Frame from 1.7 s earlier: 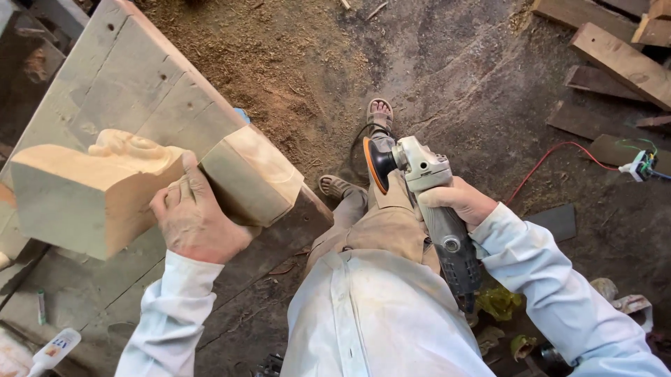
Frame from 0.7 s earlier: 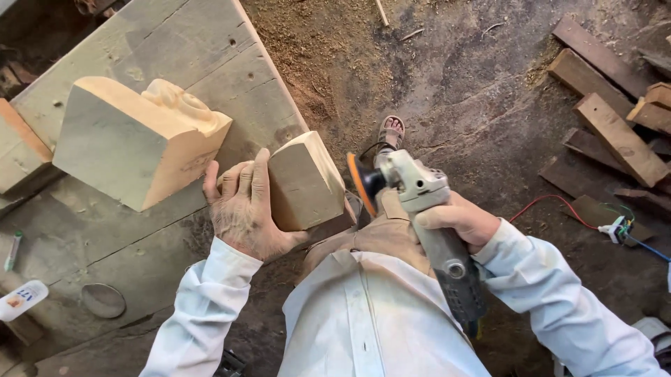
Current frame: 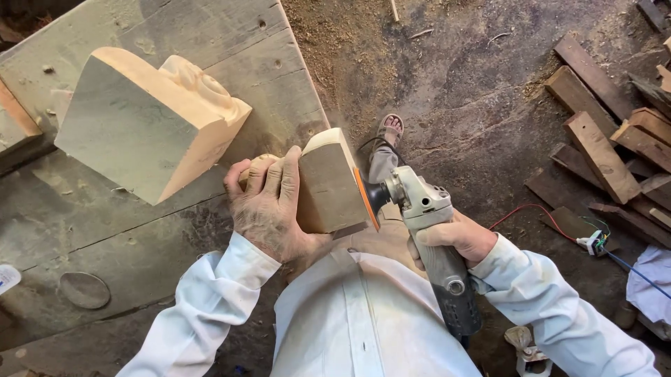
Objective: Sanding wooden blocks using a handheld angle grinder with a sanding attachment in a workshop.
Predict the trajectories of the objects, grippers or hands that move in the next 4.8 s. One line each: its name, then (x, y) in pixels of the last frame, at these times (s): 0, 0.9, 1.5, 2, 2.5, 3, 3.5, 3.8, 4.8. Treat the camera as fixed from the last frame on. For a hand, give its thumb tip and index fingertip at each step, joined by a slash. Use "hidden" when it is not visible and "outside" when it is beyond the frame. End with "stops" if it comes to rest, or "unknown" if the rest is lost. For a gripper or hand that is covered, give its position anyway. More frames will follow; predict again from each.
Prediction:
angle grinder with orange sanding disc: (432, 241) (433, 242) (422, 219) (414, 200) (425, 219) (410, 221) (410, 204) (405, 190) (409, 189)
right hand: (416, 240)/(404, 230) (418, 247)/(412, 241) (408, 221)/(403, 219) (400, 204)/(396, 200) (402, 214)/(396, 203) (394, 217)/(389, 210) (397, 203)/(396, 203) (391, 192)/(389, 189) (389, 189)/(388, 188)

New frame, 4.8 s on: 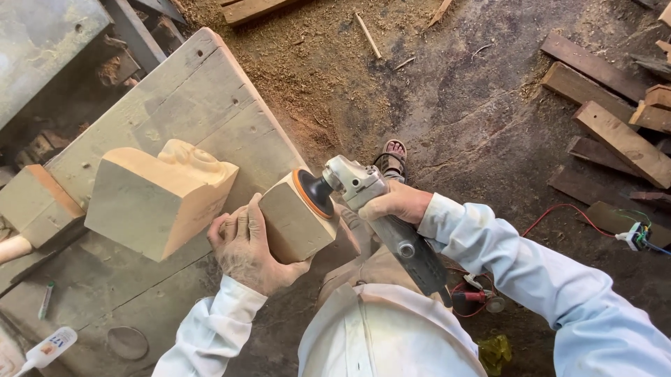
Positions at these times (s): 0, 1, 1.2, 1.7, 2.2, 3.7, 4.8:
angle grinder with orange sanding disc: (380, 215) (397, 241) (395, 243) (390, 231) (353, 192) (362, 304) (219, 317)
left hand: (306, 256)/(258, 196) (302, 252)/(256, 193) (300, 251)/(255, 193) (301, 250)/(254, 193) (299, 258)/(247, 206) (271, 289)/(216, 272) (279, 287)/(215, 271)
right hand: (360, 217)/(362, 216) (363, 235)/(350, 220) (369, 240)/(360, 228) (374, 236)/(374, 233) (338, 192)/(338, 191) (368, 348)/(372, 310) (240, 346)/(233, 308)

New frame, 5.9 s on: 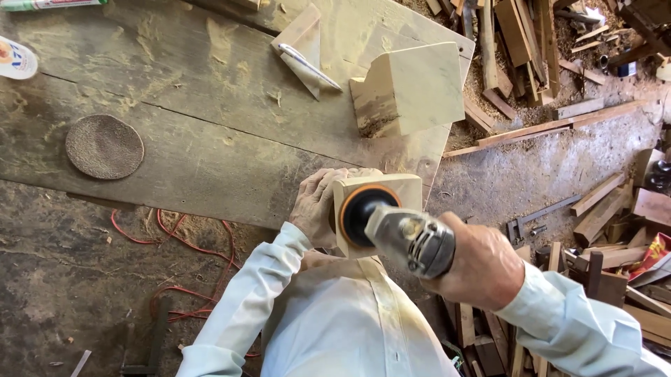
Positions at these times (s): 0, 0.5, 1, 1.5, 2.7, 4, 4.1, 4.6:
angle grinder with orange sanding disc: (405, 238) (409, 222) (403, 208) (401, 200) (406, 253) (406, 254) (400, 249) (523, 256)
right hand: (421, 272)/(439, 236) (428, 261)/(436, 226) (423, 245)/(432, 214) (423, 234)/(430, 203) (418, 289)/(439, 249) (422, 283)/(435, 248) (421, 275)/(436, 243) (499, 272)/(505, 263)

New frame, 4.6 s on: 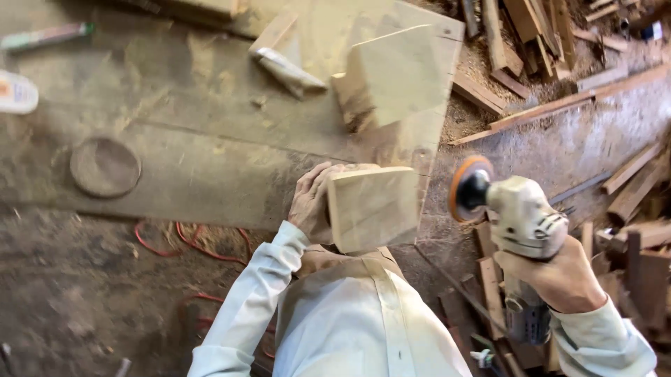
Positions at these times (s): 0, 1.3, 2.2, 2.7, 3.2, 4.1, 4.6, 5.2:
angle grinder with orange sanding disc: (521, 239) (441, 266) (468, 244) (461, 259) (432, 248) (453, 250) (424, 256) (448, 242)
left hand: (345, 218)/(339, 171) (427, 196)/(425, 171) (437, 196)/(432, 173) (430, 194)/(428, 173) (432, 196)/(430, 173) (432, 195)/(429, 173) (428, 196)/(426, 175) (434, 197)/(432, 173)
right hand: (498, 257)/(504, 247) (437, 249)/(431, 247) (460, 232)/(456, 231) (457, 242)/(450, 238) (428, 236)/(422, 232) (454, 236)/(434, 223) (421, 241)/(415, 230) (444, 235)/(436, 230)

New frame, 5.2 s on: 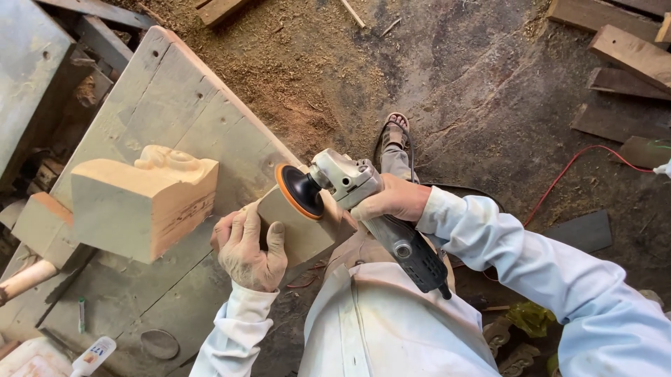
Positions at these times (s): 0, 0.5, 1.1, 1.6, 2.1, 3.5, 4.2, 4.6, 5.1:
angle grinder with orange sanding disc: (372, 212) (383, 221) (392, 233) (379, 207) (382, 213) (370, 206) (499, 215) (514, 243) (490, 246)
left hand: (279, 224)/(262, 203) (278, 223)/(261, 203) (280, 222)/(261, 203) (280, 225)/(262, 205) (278, 224)/(261, 205) (281, 224)/(259, 203) (275, 274)/(195, 269) (281, 261)/(207, 266) (277, 203)/(203, 227)
right hand: (355, 215)/(350, 211) (364, 223)/(363, 217) (368, 230)/(361, 218) (360, 201)/(360, 197) (359, 216)/(357, 211) (349, 212)/(346, 207) (492, 209)/(478, 205) (513, 245)/(490, 235) (488, 261)/(471, 244)

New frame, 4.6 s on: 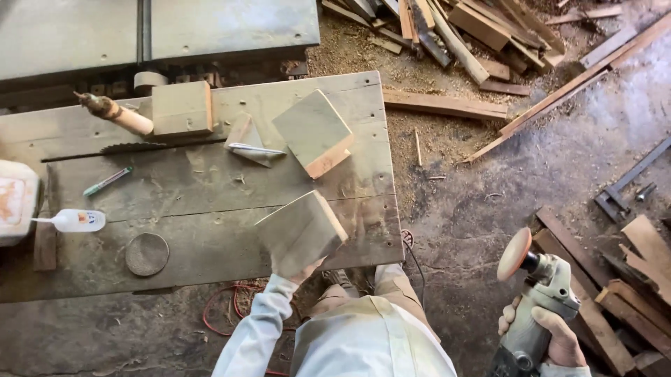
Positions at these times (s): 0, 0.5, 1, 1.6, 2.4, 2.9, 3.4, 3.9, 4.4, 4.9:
angle grinder with orange sanding disc: (535, 312) (524, 300) (527, 300) (538, 294) (537, 295) (533, 277) (561, 217) (559, 164) (456, 155) (415, 174)
left hand: (329, 250)/(281, 213) (364, 206)/(311, 183) (367, 211)/(312, 182) (356, 215)/(314, 183) (350, 207)/(329, 198) (362, 213)/(313, 189) (373, 192)/(320, 175) (370, 190)/(322, 173) (354, 192)/(320, 174) (357, 195)/(321, 174)
right hand: (536, 310)/(515, 304) (522, 308)/(504, 299) (523, 306)/(507, 299) (534, 294)/(515, 286) (532, 295)/(516, 290) (532, 277)/(517, 276) (562, 216)/(541, 210) (553, 167)/(540, 160) (476, 183)/(459, 157) (442, 194)/(429, 151)

